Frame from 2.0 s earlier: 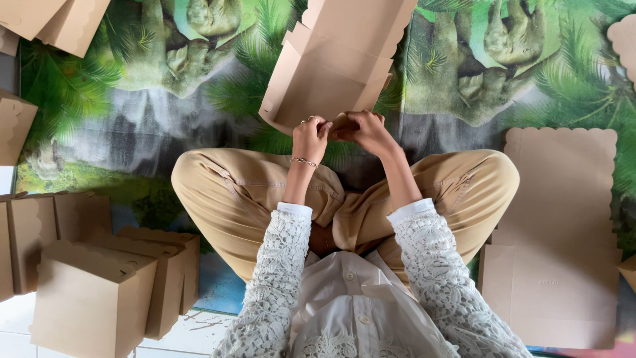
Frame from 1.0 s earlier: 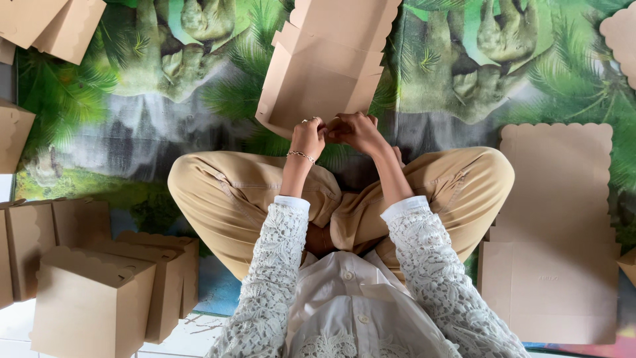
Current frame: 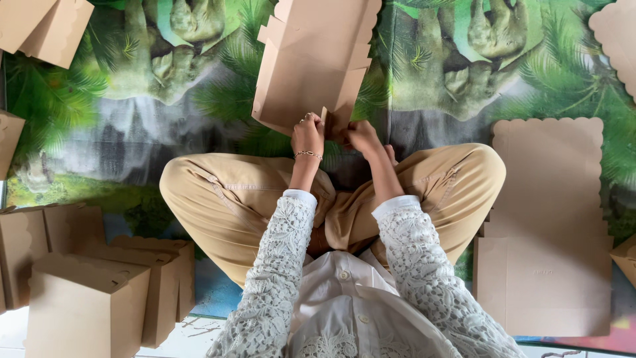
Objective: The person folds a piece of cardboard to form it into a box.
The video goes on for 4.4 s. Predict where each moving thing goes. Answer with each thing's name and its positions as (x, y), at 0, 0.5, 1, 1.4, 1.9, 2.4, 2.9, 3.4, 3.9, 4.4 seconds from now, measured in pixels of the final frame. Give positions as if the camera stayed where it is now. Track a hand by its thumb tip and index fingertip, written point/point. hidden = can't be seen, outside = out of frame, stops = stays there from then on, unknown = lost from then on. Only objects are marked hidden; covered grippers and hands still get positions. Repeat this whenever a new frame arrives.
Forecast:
brown scalloped cardboard box: (314, 60) (315, 59) (317, 55) (320, 54) (319, 57) (320, 49) (320, 46) (334, 39) (344, 53) (344, 66)
left hand: (321, 124)/(319, 124) (327, 119)/(327, 118) (329, 129)/(329, 123) (332, 130)/(331, 124) (332, 127)/(332, 122) (336, 121)/(333, 116) (332, 135)/(335, 128) (320, 119)/(318, 123) (313, 132)/(314, 130) (335, 132)/(326, 115)
right hand: (340, 134)/(340, 133) (335, 124)/(335, 132) (335, 124)/(337, 134) (333, 126)/(338, 131) (336, 125)/(340, 128) (338, 120)/(337, 122) (335, 127)/(331, 128) (354, 136)/(349, 132) (357, 115)/(364, 104) (372, 135)/(364, 94)

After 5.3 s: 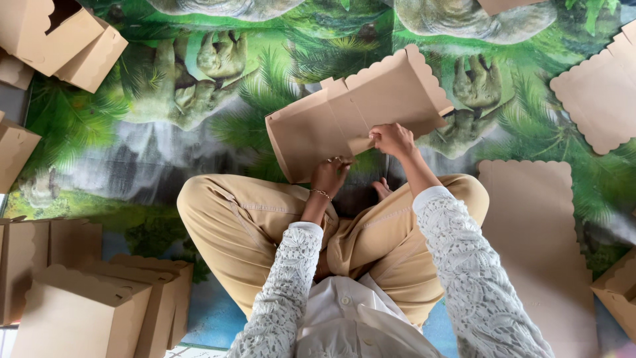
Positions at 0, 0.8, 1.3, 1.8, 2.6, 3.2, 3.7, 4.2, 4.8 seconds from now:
brown scalloped cardboard box: (354, 115) (310, 116) (307, 124) (305, 124) (281, 118) (282, 116) (281, 119) (280, 120) (288, 119)
left hand: (351, 166)/(345, 164) (336, 149)/(332, 146) (349, 158)/(341, 149) (342, 147)/(333, 163) (341, 137)/(319, 124) (326, 145)/(324, 134) (322, 145)/(328, 139) (335, 136)/(323, 128) (341, 127)/(341, 128)
right hand: (375, 136)/(373, 138) (340, 150)/(349, 153) (342, 151)/(347, 138) (342, 157)/(349, 150) (347, 133)/(354, 106) (343, 132)/(344, 109) (344, 134)/(343, 111) (351, 133)/(364, 121) (353, 128)/(355, 124)

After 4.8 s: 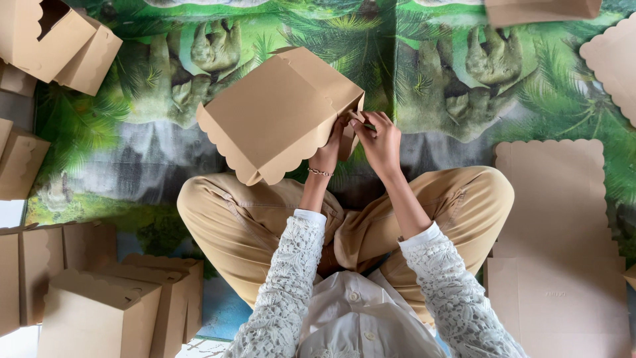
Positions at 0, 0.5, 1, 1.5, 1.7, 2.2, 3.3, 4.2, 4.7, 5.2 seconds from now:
brown scalloped cardboard box: (284, 113) (282, 114) (285, 117) (284, 114) (282, 115) (283, 115) (286, 108) (281, 105) (298, 97) (346, 92)
left hand: (342, 118)/(342, 118) (341, 120)/(344, 125) (342, 127)/(337, 125) (343, 126)/(339, 123) (351, 130)/(346, 125) (345, 128)/(343, 119) (344, 124)/(328, 110) (344, 120)/(338, 118) (360, 128)/(347, 116) (379, 141)/(363, 121)
right hand: (354, 118)/(357, 114) (351, 120)/(351, 115) (353, 121)/(355, 116) (357, 121)/(356, 121) (358, 122)/(357, 121) (356, 120)/(355, 121) (352, 125)/(351, 125) (366, 128)/(346, 125) (335, 141)/(359, 100) (399, 105)/(405, 105)

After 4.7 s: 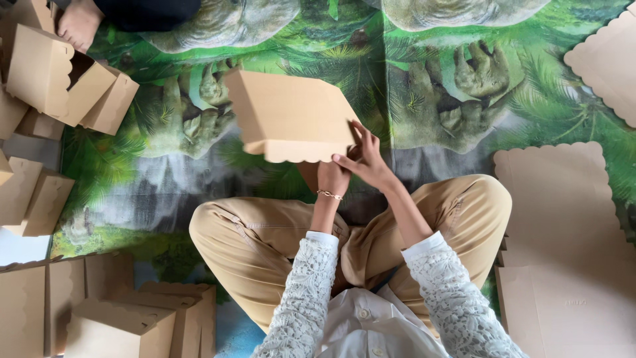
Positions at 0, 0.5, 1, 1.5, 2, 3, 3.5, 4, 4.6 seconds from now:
brown scalloped cardboard box: (296, 123) (342, 115) (350, 119) (388, 136) (380, 125) (362, 138) (357, 139) (359, 143) (343, 144)
left hand: (356, 147)/(343, 137) (377, 158)/(360, 141) (318, 124)/(310, 124) (327, 154)/(326, 139) (311, 155)/(315, 137) (311, 153)/(312, 152) (319, 152)/(313, 150) (315, 143)/(311, 135) (329, 154)/(322, 133)
right hand: (332, 161)/(352, 121) (392, 123)/(398, 123) (355, 147)/(343, 149) (311, 112)/(336, 122) (331, 117)/(335, 122) (311, 144)/(321, 147) (319, 145)/(324, 151) (322, 130)/(320, 129) (354, 150)/(353, 142)

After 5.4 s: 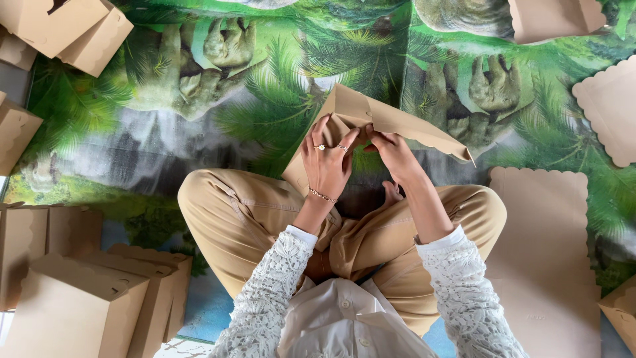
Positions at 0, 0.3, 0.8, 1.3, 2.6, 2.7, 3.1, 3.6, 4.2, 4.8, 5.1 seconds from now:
brown scalloped cardboard box: (362, 131) (361, 131) (364, 131) (366, 130) (368, 153) (372, 150) (367, 146) stops
left hand: (347, 149)/(356, 129) (346, 148)/(353, 129) (347, 148)/(353, 129) (345, 149)/(327, 126) (327, 137)/(316, 136) (330, 132)/(321, 130) (315, 135)/(310, 136) (315, 144)/(307, 150) (318, 141)/(313, 150) (323, 144)/(319, 148) (317, 144)/(318, 146)
right hand: (368, 127)/(364, 116) (366, 127)/(367, 112) (366, 128)/(365, 111) (355, 129)/(357, 131) (340, 136)/(336, 133) (345, 130)/(341, 127) (333, 134)/(336, 134) (324, 136)/(321, 134) (332, 138)/(333, 145) (328, 138)/(326, 142) (327, 140)/(323, 144)

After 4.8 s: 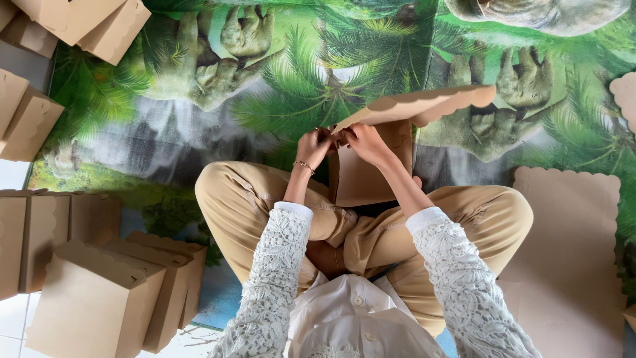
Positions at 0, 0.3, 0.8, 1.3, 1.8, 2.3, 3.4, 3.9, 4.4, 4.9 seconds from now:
brown scalloped cardboard box: (385, 139) (385, 141) (387, 140) (385, 136) (384, 137) (381, 134) (340, 116) (363, 120) (371, 126) (381, 128)
left hand: (338, 139)/(335, 142) (332, 138)/(332, 140) (331, 130)/(332, 135) (333, 134)/(332, 134) (338, 135)/(325, 134) (330, 132)/(322, 132) (314, 137)/(310, 141) (315, 125)/(313, 128) (325, 129)/(322, 127) (339, 132)/(332, 128)
right hand: (344, 132)/(341, 136) (343, 134)/(338, 138) (342, 132)/(338, 137) (339, 132)/(338, 136) (338, 134)/(335, 133) (333, 134)/(328, 138) (370, 143)/(365, 141) (433, 138)/(430, 135) (388, 142)/(384, 141) (340, 125)/(338, 127)

